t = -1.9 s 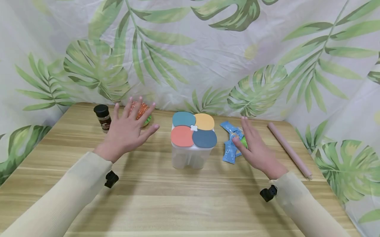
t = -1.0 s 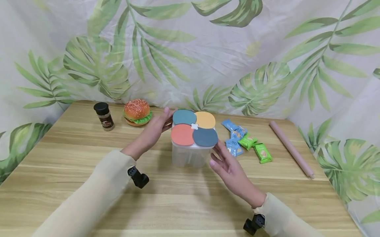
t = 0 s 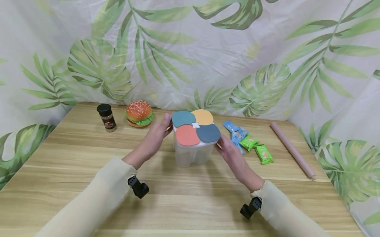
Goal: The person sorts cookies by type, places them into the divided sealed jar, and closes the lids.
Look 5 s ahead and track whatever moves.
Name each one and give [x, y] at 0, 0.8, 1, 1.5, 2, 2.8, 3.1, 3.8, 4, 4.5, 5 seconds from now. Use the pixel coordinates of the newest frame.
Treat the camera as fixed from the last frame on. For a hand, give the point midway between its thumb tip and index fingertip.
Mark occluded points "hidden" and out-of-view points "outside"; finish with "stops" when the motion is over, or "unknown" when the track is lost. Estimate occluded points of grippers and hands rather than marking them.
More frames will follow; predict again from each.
left hand: [167, 112] [163, 120] [164, 123] [165, 124] [178, 122] [187, 139] [187, 138] [187, 137] [188, 137] [189, 135] [187, 129]
right hand: [210, 133] [209, 124] [211, 121] [211, 121] [208, 125] [199, 142] [199, 141] [199, 139] [200, 137] [199, 130] [201, 121]

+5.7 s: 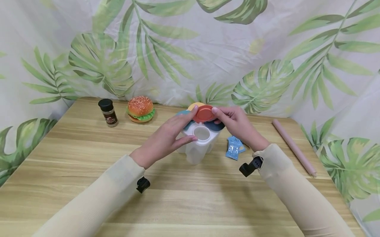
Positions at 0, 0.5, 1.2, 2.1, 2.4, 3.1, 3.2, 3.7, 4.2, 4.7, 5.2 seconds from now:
green cookie packet: [254, 139] [254, 139] [254, 139] [247, 139] [249, 138] [252, 136] [253, 134] [247, 122] [224, 120] [205, 126] [202, 129]
right hand: [202, 113] [204, 114] [231, 120] [244, 136] [244, 134] [246, 128] [246, 127] [240, 116] [220, 116] [202, 124] [200, 127]

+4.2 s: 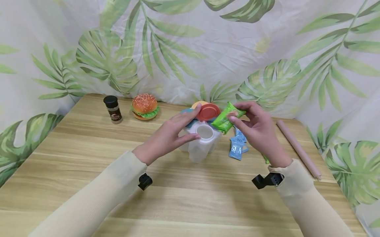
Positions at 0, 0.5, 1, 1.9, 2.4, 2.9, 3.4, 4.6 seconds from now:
green cookie packet: [227, 118] [209, 124] [206, 127] [199, 132] [196, 149] stops
green cookie packet: [266, 159] [266, 159] [266, 159] [266, 159] [266, 159] [266, 159] hidden [265, 151]
right hand: [224, 115] [206, 123] [204, 126] [197, 135] [197, 138] [198, 139] [228, 132] [257, 144]

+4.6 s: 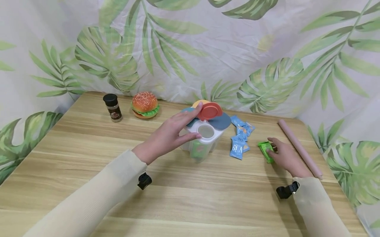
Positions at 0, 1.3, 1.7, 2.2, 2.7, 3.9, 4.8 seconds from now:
green cookie packet: [267, 151] [263, 140] [246, 129] [223, 122] [210, 122] [201, 130] [203, 136]
right hand: [258, 144] [255, 135] [242, 126] [222, 121] [209, 122] [197, 134] [198, 140]

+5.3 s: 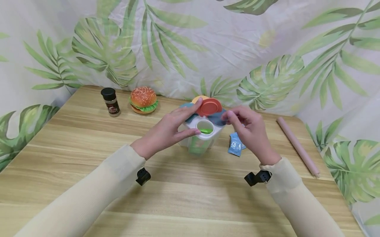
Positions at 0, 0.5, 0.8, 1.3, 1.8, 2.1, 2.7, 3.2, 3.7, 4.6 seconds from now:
left hand: [193, 118] [193, 118] [195, 117] [194, 116] [195, 121] [194, 125] [194, 127] [194, 128] [194, 128] [193, 119]
right hand: [218, 116] [211, 107] [210, 107] [210, 115] [208, 123] [208, 131] [206, 133] [206, 135] [205, 135] [210, 122]

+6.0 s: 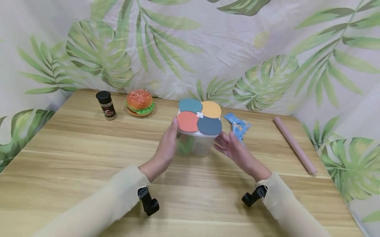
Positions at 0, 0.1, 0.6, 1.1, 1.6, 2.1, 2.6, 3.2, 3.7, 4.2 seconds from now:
left hand: [170, 116] [171, 114] [173, 108] [170, 106] [188, 122] [193, 131] stops
right hand: [214, 129] [213, 132] [209, 142] [208, 145] [217, 139] [204, 134] stops

